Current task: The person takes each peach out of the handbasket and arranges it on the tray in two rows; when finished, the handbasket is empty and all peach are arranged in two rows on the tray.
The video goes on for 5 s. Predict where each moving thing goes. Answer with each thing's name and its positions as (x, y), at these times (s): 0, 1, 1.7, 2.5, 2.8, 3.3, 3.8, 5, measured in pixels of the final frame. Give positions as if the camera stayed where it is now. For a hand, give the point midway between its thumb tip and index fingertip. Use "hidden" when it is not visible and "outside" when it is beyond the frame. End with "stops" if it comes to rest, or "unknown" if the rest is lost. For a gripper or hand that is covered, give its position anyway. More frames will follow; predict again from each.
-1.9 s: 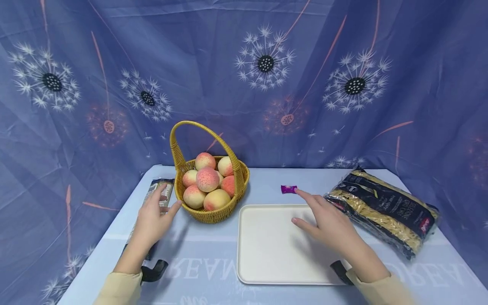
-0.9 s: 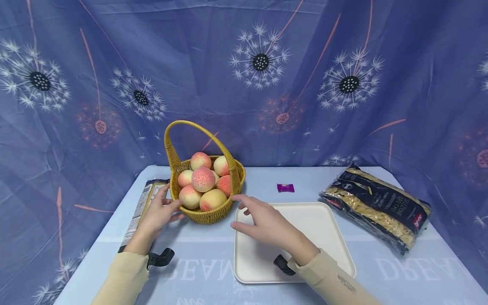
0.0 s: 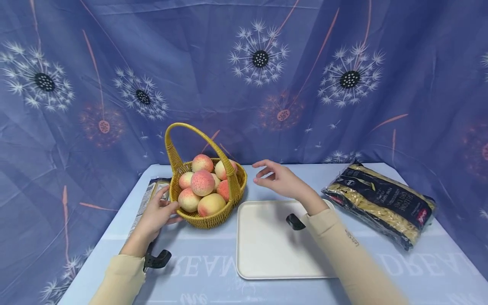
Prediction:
pale yellow and pink peach: (225, 169) (225, 169) (225, 172) (224, 172) (224, 172) (227, 166) (237, 159) (264, 194)
right hand: (252, 174) (226, 166) (226, 165) (221, 164) (222, 164) (222, 164) (234, 158) (262, 194)

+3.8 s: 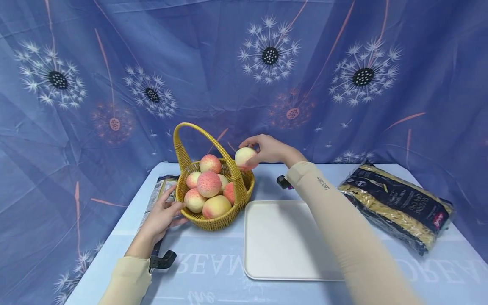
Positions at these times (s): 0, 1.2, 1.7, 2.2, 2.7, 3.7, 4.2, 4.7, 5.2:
pale yellow and pink peach: (246, 158) (272, 194) (268, 209) (265, 212) (264, 210) (258, 209) stops
right hand: (242, 157) (270, 194) (265, 209) (261, 212) (260, 209) (260, 204) (261, 194) (250, 165) (222, 152)

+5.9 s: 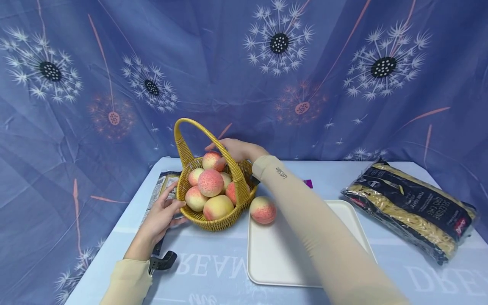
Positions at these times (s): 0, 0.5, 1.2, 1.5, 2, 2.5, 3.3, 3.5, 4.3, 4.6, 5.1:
red and yellow peach: (213, 162) (213, 162) (213, 162) (215, 159) (226, 152) (254, 155) (285, 181) (290, 189) (295, 208) stops
right hand: (208, 157) (207, 161) (206, 162) (208, 160) (222, 149) (250, 155) (282, 183) (288, 192) (291, 210) stops

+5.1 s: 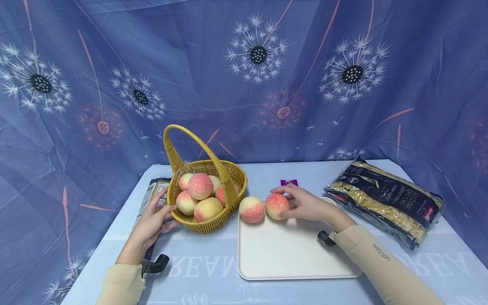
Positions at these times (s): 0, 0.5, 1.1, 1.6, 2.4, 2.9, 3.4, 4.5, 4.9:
pink speckled peach: (200, 186) (200, 186) (200, 186) (200, 186) (200, 186) (200, 186) (200, 186) (203, 181) (210, 170)
right hand: (276, 206) (276, 209) (271, 188) (228, 151) (186, 169) (189, 179) (194, 183) (196, 179) (205, 165)

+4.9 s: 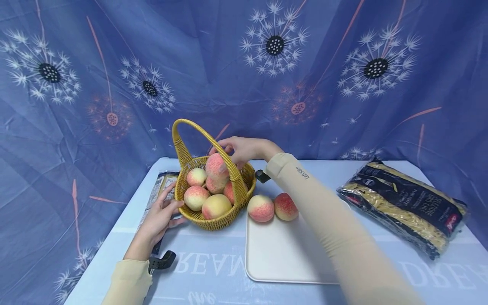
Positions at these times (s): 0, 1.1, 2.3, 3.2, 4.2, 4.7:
pink speckled peach: (219, 167) (281, 159) (318, 200) (314, 210) (314, 210) (309, 213)
right hand: (215, 162) (283, 155) (321, 195) (316, 204) (318, 202) (317, 186)

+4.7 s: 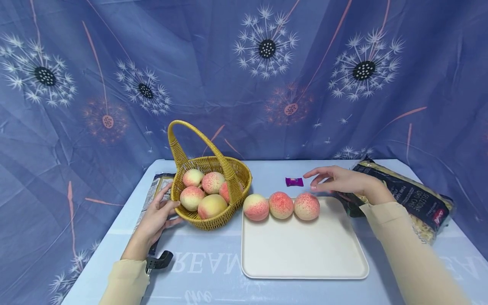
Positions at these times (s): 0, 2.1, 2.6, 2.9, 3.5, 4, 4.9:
reddish pink peach: (228, 191) (228, 191) (228, 190) (229, 186) (234, 177) (240, 166) (286, 163)
right hand: (310, 185) (224, 182) (226, 182) (226, 180) (226, 175) (236, 162) (289, 159)

